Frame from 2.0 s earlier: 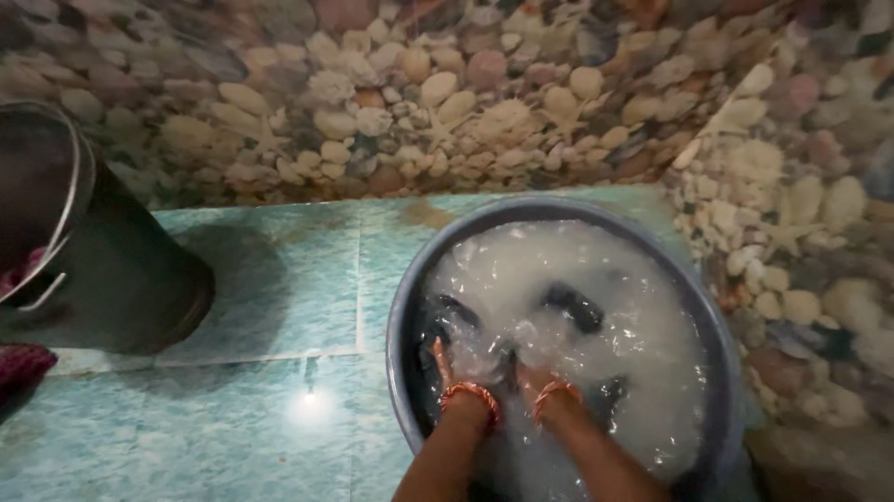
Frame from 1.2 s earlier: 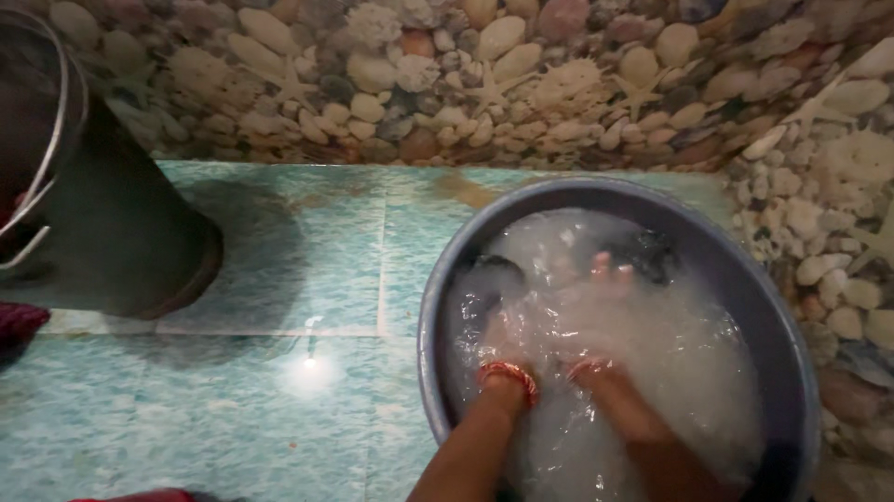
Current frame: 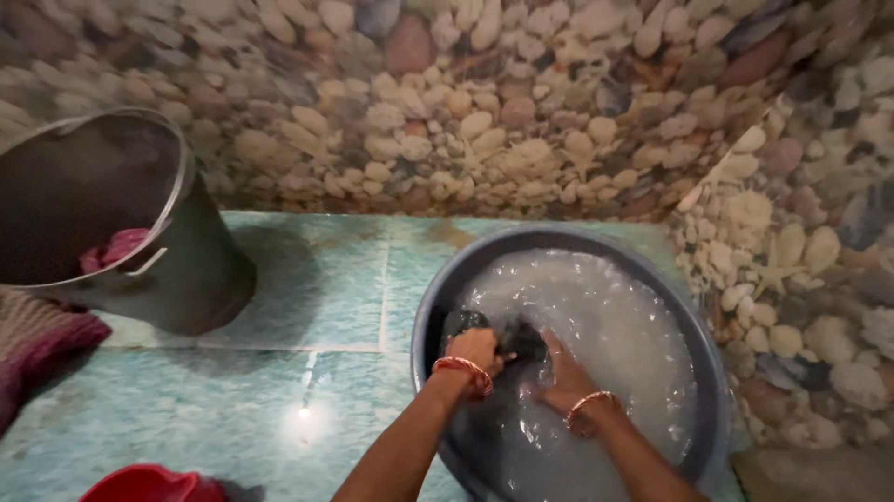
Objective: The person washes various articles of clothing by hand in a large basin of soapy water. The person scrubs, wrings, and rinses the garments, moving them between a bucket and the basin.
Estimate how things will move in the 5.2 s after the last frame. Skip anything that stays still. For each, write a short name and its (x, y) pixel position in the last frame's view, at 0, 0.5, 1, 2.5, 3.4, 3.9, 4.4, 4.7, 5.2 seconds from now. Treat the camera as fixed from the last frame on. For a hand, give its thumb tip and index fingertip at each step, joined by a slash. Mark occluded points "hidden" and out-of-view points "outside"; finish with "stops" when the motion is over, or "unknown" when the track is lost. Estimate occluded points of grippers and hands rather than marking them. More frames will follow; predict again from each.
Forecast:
dark gray cloth: (503, 342) (558, 299) (702, 185) (553, 349) (567, 403) (583, 364) (544, 328) (565, 314) (608, 253)
left hand: (504, 358)/(492, 350) (487, 270)/(490, 239) outside (491, 362)/(489, 348) (482, 412)/(483, 404) (496, 425)/(501, 396) (518, 355)/(498, 311) (556, 346)/(494, 273) (649, 218)/(555, 164)
right hand: (527, 383)/(548, 328) (643, 279)/(634, 255) outside (536, 339)/(551, 335) (526, 380)/(534, 375) (582, 356)/(597, 354) (550, 325)/(562, 324) (584, 263)/(591, 270) outside/(684, 35)

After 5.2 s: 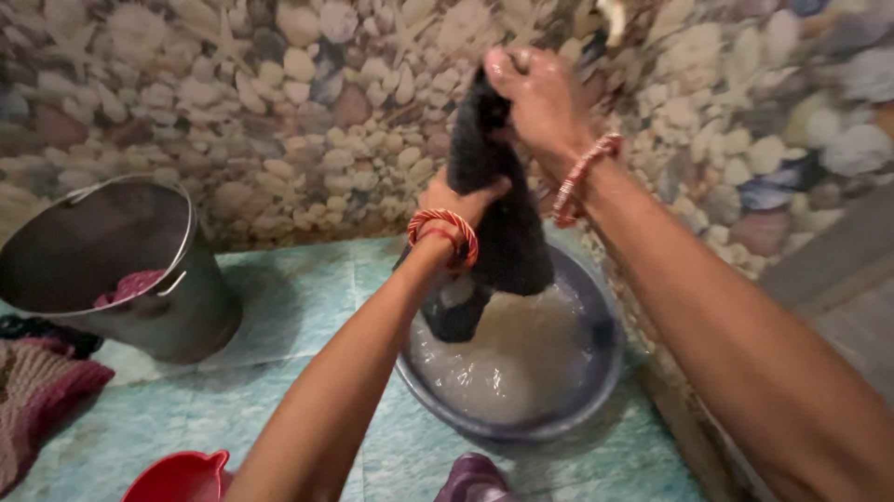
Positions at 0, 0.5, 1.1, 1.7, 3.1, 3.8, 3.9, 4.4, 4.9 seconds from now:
dark gray cloth: (486, 216) (450, 237) (477, 212) (542, 189) (539, 190) (558, 196) (566, 206) (507, 176) (544, 180)
left hand: (507, 192)/(451, 170) (463, 136)/(449, 176) (431, 148)/(436, 171) (572, 250)/(491, 126) (543, 189)/(519, 154) (558, 213)/(553, 182) (561, 225)/(562, 197) (513, 175)/(464, 142) (547, 180)/(503, 141)
right hand: (493, 59)/(491, 85) (484, 260)/(523, 202) (530, 231)/(525, 220) (588, 178)/(576, 162) (564, 165)/(521, 149) (566, 186)/(525, 174) (556, 200)/(520, 194) (617, 177)/(511, 170) (552, 172)/(512, 159)

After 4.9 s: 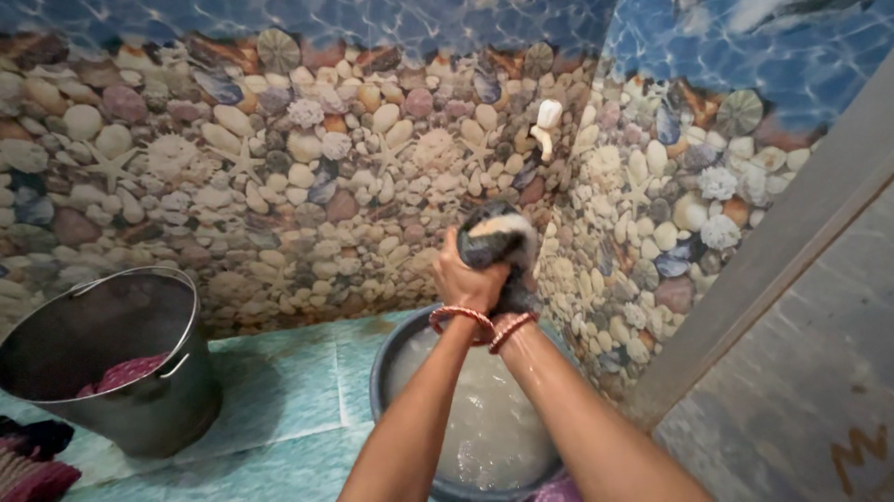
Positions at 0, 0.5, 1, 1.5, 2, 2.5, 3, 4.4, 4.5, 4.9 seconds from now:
dark gray cloth: (503, 255) (488, 251) (463, 261) (152, 318) outside outside outside outside stops
pink and beige knitted cloth: (28, 477) (28, 477) (28, 477) (28, 477) (28, 477) (28, 477) (28, 477) outside outside outside
left hand: (505, 256)/(469, 229) (492, 260)/(470, 243) (462, 274)/(438, 256) (153, 305)/(132, 312) outside outside outside outside outside outside
right hand: (509, 249)/(477, 240) (482, 252)/(463, 246) (481, 257)/(451, 254) (254, 279)/(225, 327) outside outside outside outside outside outside

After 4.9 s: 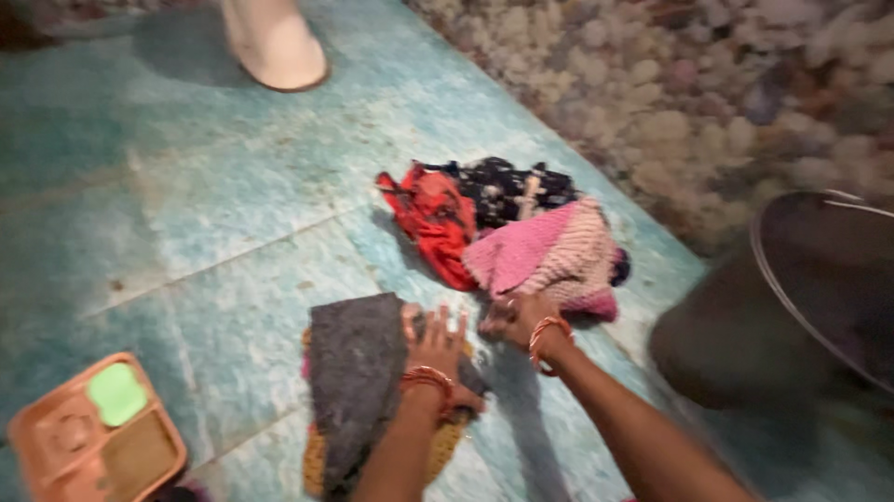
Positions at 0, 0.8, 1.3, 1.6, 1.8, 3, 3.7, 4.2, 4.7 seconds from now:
pink and beige knitted cloth: (548, 261) (616, 380) (667, 436) (722, 497) outside outside outside outside outside
left hand: (482, 414)/(462, 311) (586, 426)/(572, 314) outside/(815, 466) outside outside (849, 499)/outside outside outside (643, 417)/(656, 405)
right hand: (491, 330)/(500, 311) (682, 459)/(688, 427) outside/(843, 497) outside outside outside outside outside outside

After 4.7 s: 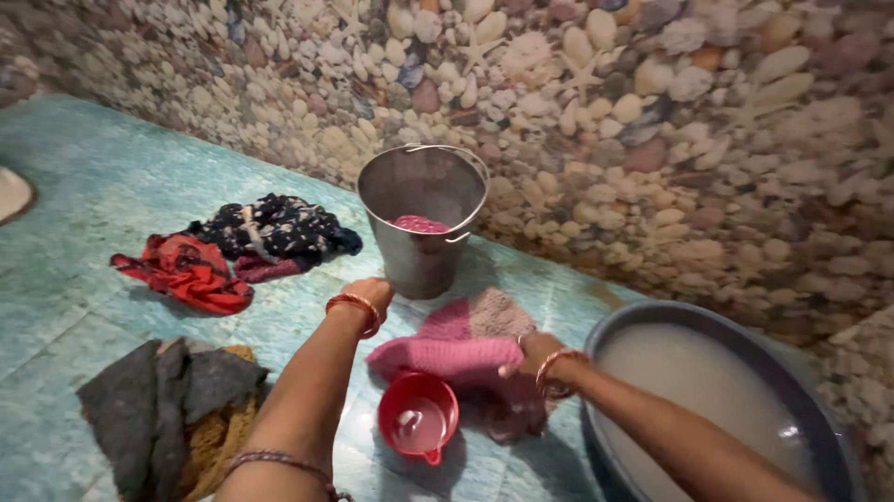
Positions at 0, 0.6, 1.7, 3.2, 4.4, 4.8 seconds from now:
pink and beige knitted cloth: (468, 356) (486, 363) (459, 361) (475, 362) (447, 383) (442, 384)
red plastic mug: (418, 416) (417, 421) (530, 364) (671, 369) (541, 372) (583, 344)
left hand: (368, 317)/(376, 307) (413, 354)/(416, 347) (488, 397)/(497, 362) (571, 385)/(569, 348) (424, 383)/(399, 374) (494, 392)/(487, 356)
right hand: (501, 364)/(521, 350) (441, 437)/(438, 433) (508, 313)/(522, 325) (650, 375)/(669, 374) (531, 392)/(539, 380) (528, 376)/(536, 360)

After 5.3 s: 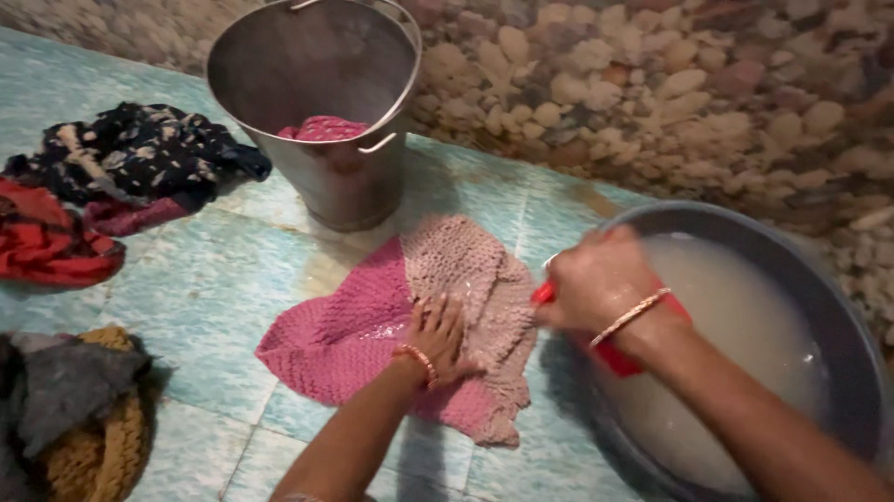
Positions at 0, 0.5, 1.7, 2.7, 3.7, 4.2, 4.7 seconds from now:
pink and beige knitted cloth: (412, 328) (412, 324) (385, 334) (402, 306) (411, 313) (403, 319) (392, 338)
red plastic mug: (622, 321) (735, 360) (457, 294) (249, 268) stops
left hand: (483, 372)/(462, 309) (456, 389)/(470, 353) (434, 353)/(425, 293) (394, 333)/(398, 321) (377, 244)/(356, 243) (377, 237)/(402, 270) (392, 311)/(334, 270)
right hand: (549, 315)/(574, 294) (660, 358)/(666, 351) (425, 315)/(453, 298) (333, 282)/(310, 256) (480, 212)/(488, 223) (444, 267)/(448, 271) (410, 305)/(437, 294)

